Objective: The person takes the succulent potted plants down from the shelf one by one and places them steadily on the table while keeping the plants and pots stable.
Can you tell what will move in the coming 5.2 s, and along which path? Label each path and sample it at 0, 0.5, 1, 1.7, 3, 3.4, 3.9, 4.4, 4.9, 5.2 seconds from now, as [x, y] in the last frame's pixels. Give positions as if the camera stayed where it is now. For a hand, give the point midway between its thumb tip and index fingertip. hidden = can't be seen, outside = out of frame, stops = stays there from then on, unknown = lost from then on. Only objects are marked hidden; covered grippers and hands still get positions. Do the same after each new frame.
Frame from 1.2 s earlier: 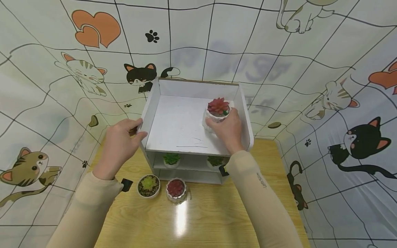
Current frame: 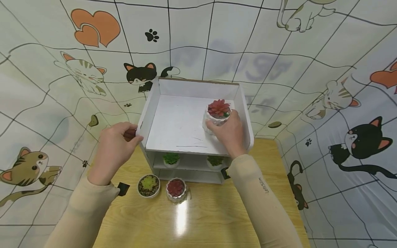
red succulent in white pot: [218, 114] [217, 116] [216, 120] [216, 126] [216, 139] [217, 143] [217, 149] [218, 155] [218, 162] [217, 165]
right hand: [220, 118] [220, 120] [219, 123] [218, 130] [218, 141] [217, 146] [217, 151] [218, 157] [219, 164] [218, 167]

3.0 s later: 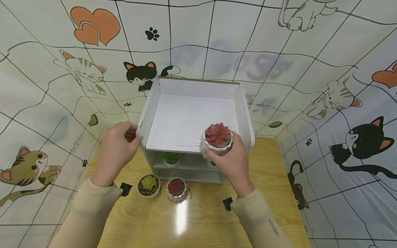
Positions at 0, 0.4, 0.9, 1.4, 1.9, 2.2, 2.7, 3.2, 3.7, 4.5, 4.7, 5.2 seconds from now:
red succulent in white pot: [217, 138] [217, 143] [218, 149] [219, 155] [219, 162] [218, 165] [215, 171] [214, 174] [213, 179] [213, 185] stops
right hand: [218, 141] [218, 146] [218, 151] [219, 157] [220, 164] [218, 167] [217, 173] [215, 176] [214, 181] [214, 186] stops

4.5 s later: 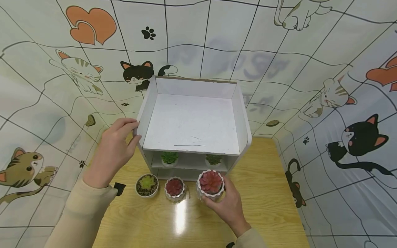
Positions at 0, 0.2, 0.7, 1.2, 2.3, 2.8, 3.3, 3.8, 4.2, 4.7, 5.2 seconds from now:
right hand: [212, 185] [213, 187] [214, 187] [215, 187] [214, 190] [213, 191] [212, 192] [212, 192] stops

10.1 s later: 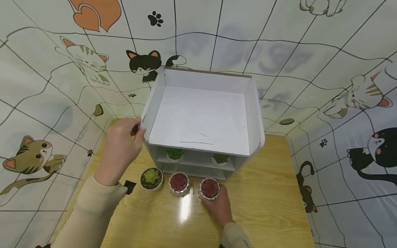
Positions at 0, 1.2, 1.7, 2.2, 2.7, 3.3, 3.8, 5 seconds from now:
left hand: [145, 125] [144, 125] [144, 125] [144, 125] [144, 126] [144, 125] [146, 143] [172, 158]
right hand: [211, 192] [238, 177] [258, 158] [265, 135] [263, 132] stops

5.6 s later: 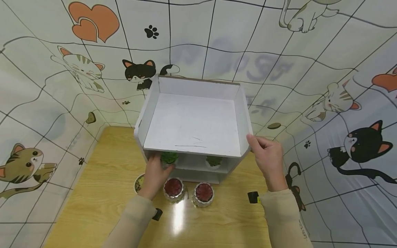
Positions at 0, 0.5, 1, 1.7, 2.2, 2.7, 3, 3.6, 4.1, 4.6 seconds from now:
bright green succulent in small white pot: [169, 159] [168, 159] [169, 159] [167, 163] [163, 169] [160, 174] [159, 177] [157, 186] [155, 194] [156, 199]
left hand: [171, 158] [172, 158] [172, 158] [169, 164] [167, 170] [163, 175] [162, 179] [160, 188] [158, 196] [159, 201]

